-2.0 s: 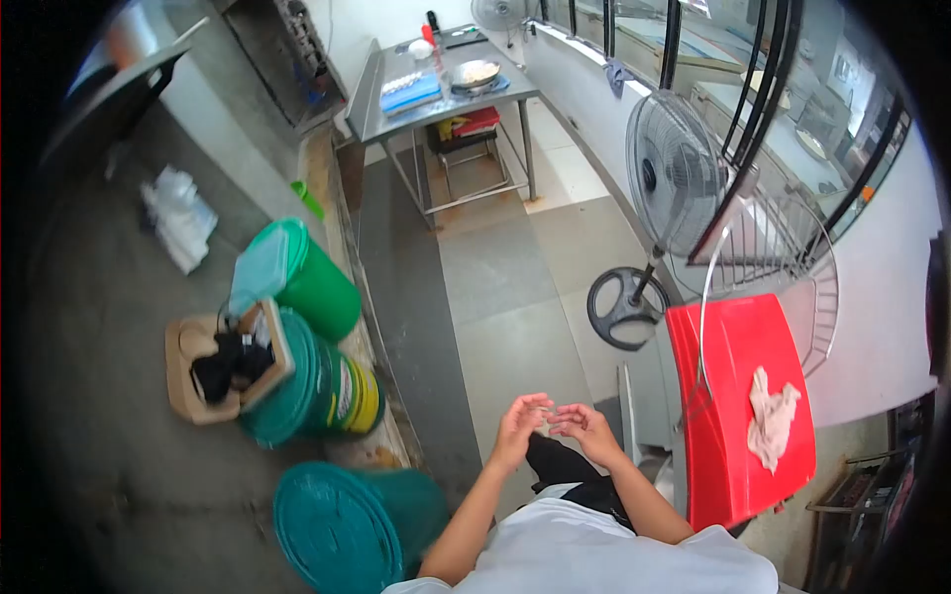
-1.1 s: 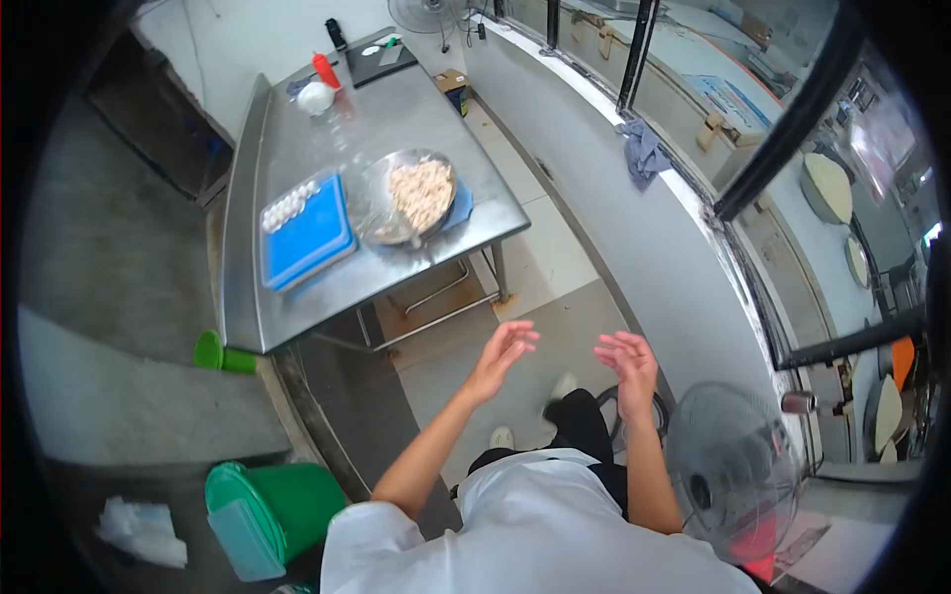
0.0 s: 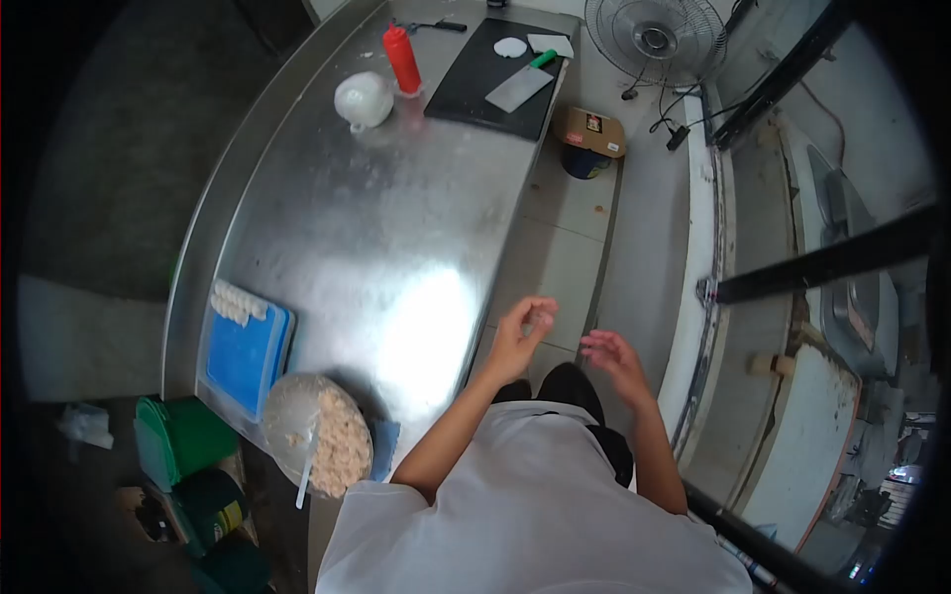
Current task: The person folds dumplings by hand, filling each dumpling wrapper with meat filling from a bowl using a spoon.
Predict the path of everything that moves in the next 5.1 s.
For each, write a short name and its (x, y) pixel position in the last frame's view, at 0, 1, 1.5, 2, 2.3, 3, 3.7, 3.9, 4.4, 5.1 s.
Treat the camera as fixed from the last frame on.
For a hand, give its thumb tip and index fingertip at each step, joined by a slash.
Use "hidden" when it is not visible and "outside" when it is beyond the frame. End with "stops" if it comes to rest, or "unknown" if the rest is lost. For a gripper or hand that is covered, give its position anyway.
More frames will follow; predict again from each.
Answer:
stack of round white dumpling wrappers: (510, 48) (511, 53) (513, 54) (533, 42) (509, 99) (421, 341) (373, 392) (380, 430) (409, 442) (379, 397)
round white dumpling wrapper: hidden hidden hidden hidden hidden hidden (350, 400) (364, 442) (386, 465) (346, 490)
left hand: (552, 317)/(552, 306) (513, 49)/(504, 40) (515, 49)/(502, 44) (534, 32)/(521, 30) (503, 87)/(477, 71) (426, 338)/(415, 354) (359, 409)/(358, 411) (356, 444)/(359, 445) (383, 465)/(377, 471) (343, 491)/(333, 485)
right hand: (597, 354)/(593, 334) (605, 81)/(598, 79) (584, 57)/(576, 57) (560, 36)/(551, 35) (505, 78)/(503, 88) (424, 329)/(428, 334) (369, 389)/(374, 390) (375, 428)/(375, 427) (406, 431)/(406, 435) (376, 402)/(369, 375)

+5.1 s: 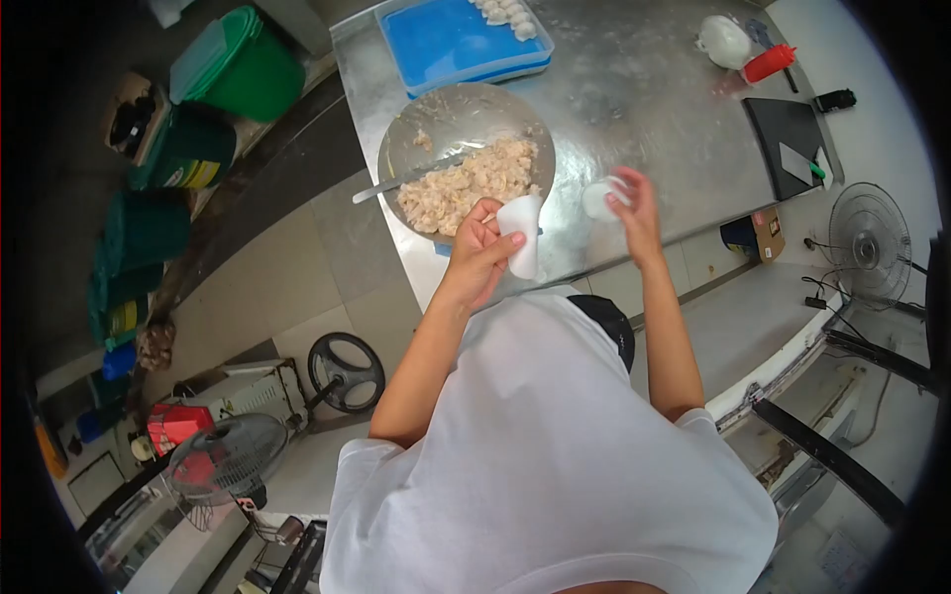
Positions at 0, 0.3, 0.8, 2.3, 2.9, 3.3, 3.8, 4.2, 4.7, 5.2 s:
round white dumpling wrapper: (520, 233) (520, 224) (493, 205) (399, 226) (420, 220) (423, 213) (454, 169) (481, 162) (471, 165) (465, 170)
flat metal filling spoon: (404, 178) (404, 178) (404, 178) (489, 137) (540, 130) (529, 143) (532, 148) (533, 171) (519, 148) (538, 169)
left hand: (520, 231)/(503, 214) (470, 215)/(474, 210) (431, 192)/(498, 177) (374, 236)/(387, 211) (388, 223)/(407, 201) (395, 213)/(412, 192) (424, 169)/(444, 153) (448, 159)/(472, 143) (439, 168)/(461, 148) (431, 174)/(452, 152)
right hand: (612, 201)/(621, 178) (530, 221)/(525, 207) (502, 178)/(503, 145) (527, 121)/(515, 116) (567, 113)/(567, 113) (561, 135)/(563, 137) (567, 157)/(558, 152) (584, 193)/(556, 179) (577, 175)/(559, 156) (597, 191)/(574, 176)

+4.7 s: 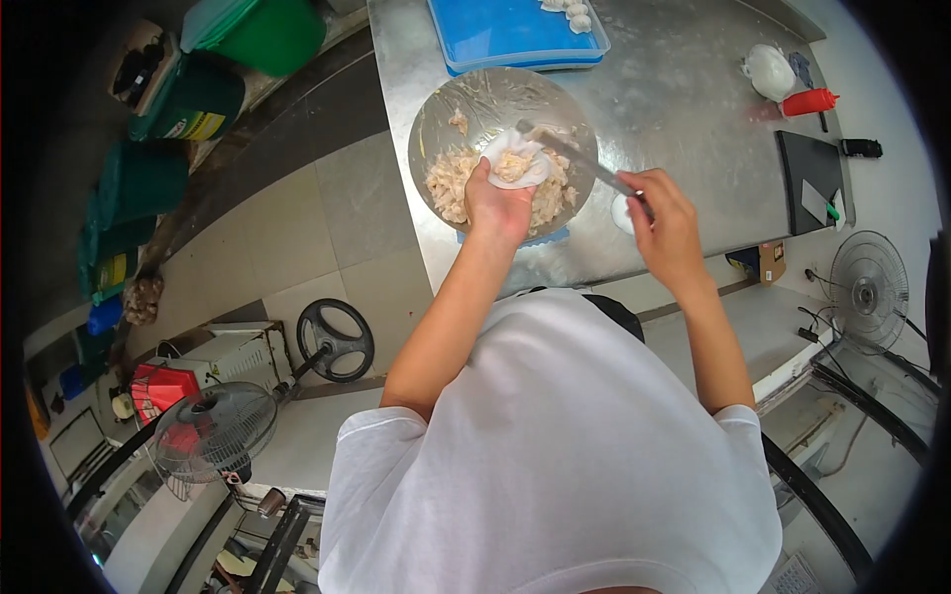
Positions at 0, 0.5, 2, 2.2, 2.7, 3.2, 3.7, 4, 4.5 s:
round white dumpling wrapper: (516, 160) (509, 165) (575, 194) (562, 199) (546, 216) (557, 219) (569, 249) (573, 245) (566, 231)
flat metal filling spoon: (587, 163) (599, 188) (646, 204) stops
left hand: (482, 158)/(506, 140) (472, 164)/(497, 143) (553, 183)/(577, 160) (559, 219)/(564, 170) (536, 246)/(541, 188) (527, 253)/(544, 191) (559, 280)/(564, 214) (584, 275)/(571, 213) (554, 235)/(556, 196)
right hand: (636, 200)/(623, 178) (649, 217)/(630, 198) (611, 237)/(600, 183) (593, 230)/(583, 190) (587, 243)/(574, 204) (604, 246)/(584, 200) (619, 262)/(591, 215) (601, 260)/(592, 207) (602, 251)/(597, 193)

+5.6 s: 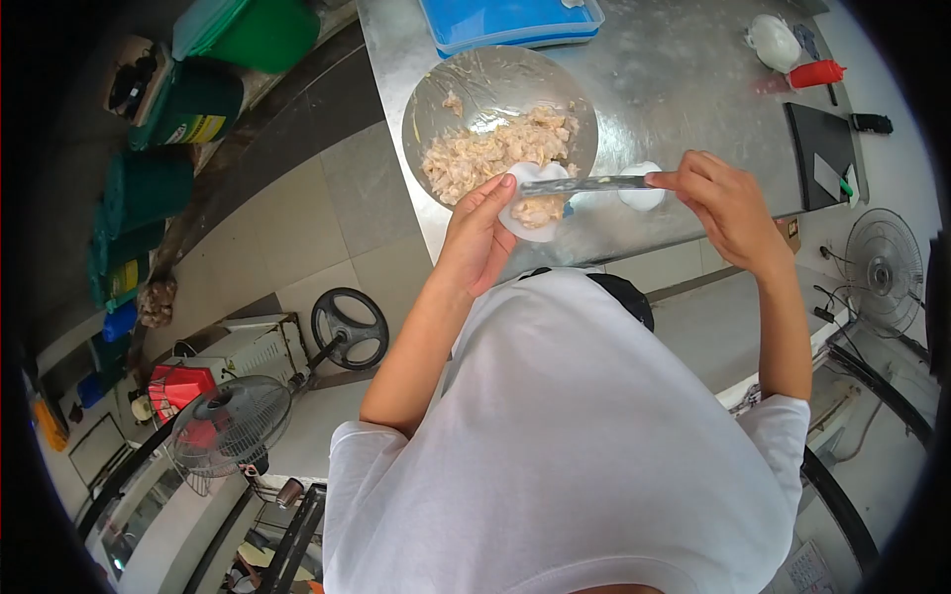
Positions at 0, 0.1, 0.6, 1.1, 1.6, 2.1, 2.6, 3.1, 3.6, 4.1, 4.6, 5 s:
round white dumpling wrapper: (535, 203) (532, 202) (522, 212) (512, 206) (538, 206) (540, 213) (552, 230) (554, 226) (563, 206) (567, 207) (580, 198) (577, 202)
flat metal filling spoon: (591, 184) (583, 190) (586, 183) (596, 146) (621, 159) stops
left hand: (507, 174)/(533, 167) (506, 174)/(532, 167) (494, 186)/(518, 179) (482, 184)/(507, 177) (494, 181)/(530, 167) (520, 261)/(524, 177) (561, 263)/(539, 181) (570, 247)/(552, 193) (544, 203)/(546, 184) (554, 211)/(550, 183) (570, 207)/(561, 176) (570, 207)/(565, 167)
right hand: (687, 193)/(661, 179) (680, 194)/(652, 183) (684, 188)/(659, 176) (644, 164)/(633, 156) (612, 179)/(559, 172) (605, 190)/(548, 180) (613, 231)/(572, 205) (574, 236)/(578, 205) (607, 234)/(588, 198) (604, 223)/(597, 212) (621, 209)/(617, 196) (611, 209)/(621, 193)

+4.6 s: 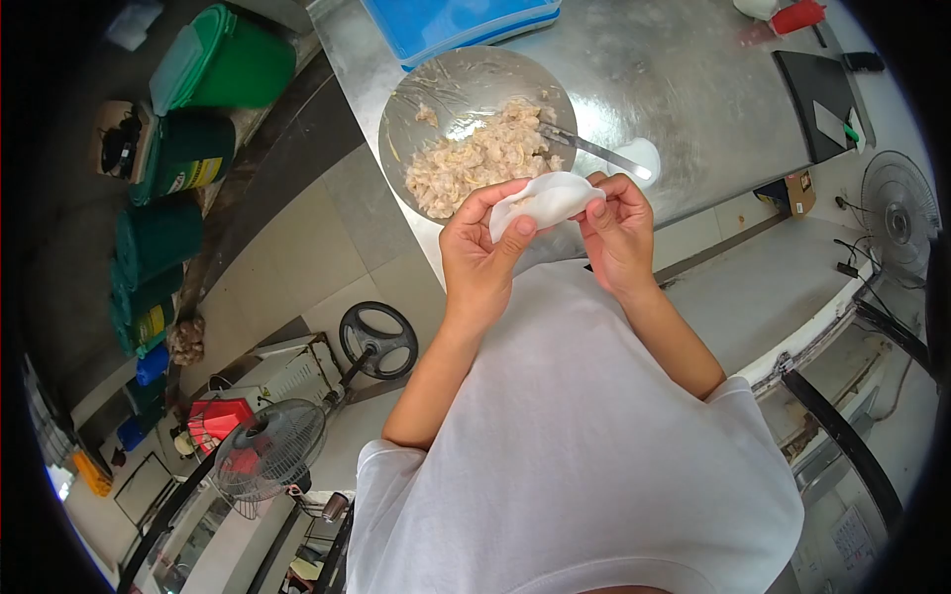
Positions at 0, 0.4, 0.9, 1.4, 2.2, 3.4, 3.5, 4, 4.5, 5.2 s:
round white dumpling wrapper: (545, 202) (540, 209) (535, 196) (532, 202) (530, 198) (532, 199) (530, 195) (530, 201) (528, 214) (533, 201)
left hand: (530, 217)/(523, 182) (527, 219)/(522, 174) (519, 212)/(510, 172) (533, 212)/(518, 184) (506, 204)/(512, 181) (511, 202)/(510, 179) (512, 201)/(507, 175) (513, 210)/(508, 182) (534, 224)/(518, 196) (542, 213)/(510, 169)
right hand: (592, 206)/(589, 190) (579, 210)/(589, 190) (589, 200)/(586, 189) (588, 193)/(578, 183) (576, 196)/(575, 183) (575, 200)/(573, 189) (574, 196)/(569, 184) (576, 204)/(576, 184) (576, 207)/(567, 194) (573, 216)/(572, 198)

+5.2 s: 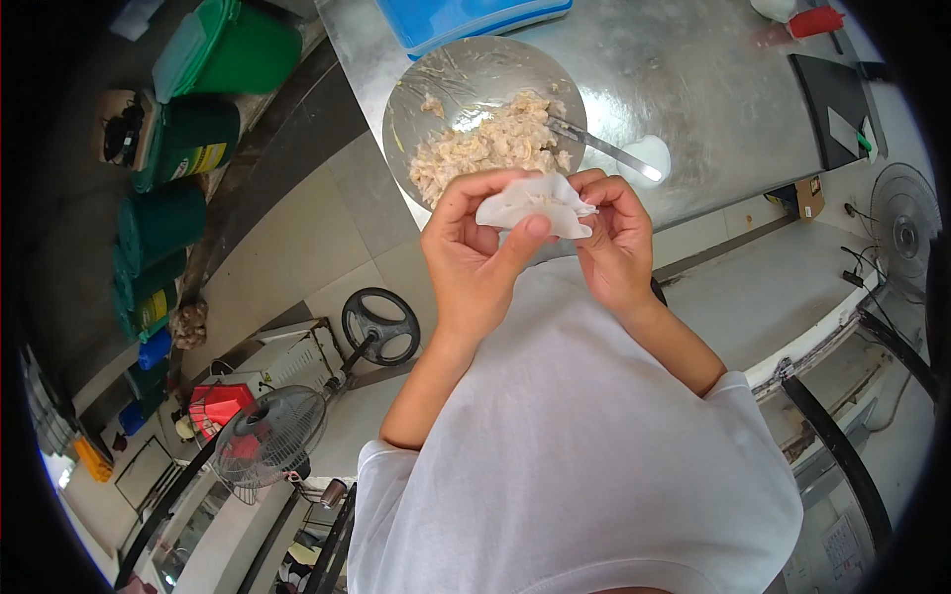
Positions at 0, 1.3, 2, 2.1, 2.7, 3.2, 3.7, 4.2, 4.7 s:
round white dumpling wrapper: (538, 205) (541, 204) (551, 202) (550, 202) (556, 213) (557, 217) (555, 217) (557, 216) (551, 207)
left hand: (547, 220)/(516, 171) (541, 207)/(543, 179) (534, 202)/(533, 189) (537, 203)/(537, 189) (543, 204)/(544, 199) (545, 208)/(557, 196) (536, 203)/(540, 193) (540, 207)/(548, 197) (522, 195)/(534, 185)
right hand: (579, 222)/(578, 203) (579, 212)/(588, 196) (588, 199)/(585, 185) (589, 200)/(584, 189) (585, 210)/(583, 193) (587, 211)/(581, 196) (582, 219)/(581, 206) (578, 221)/(581, 198) (580, 208)/(578, 195)

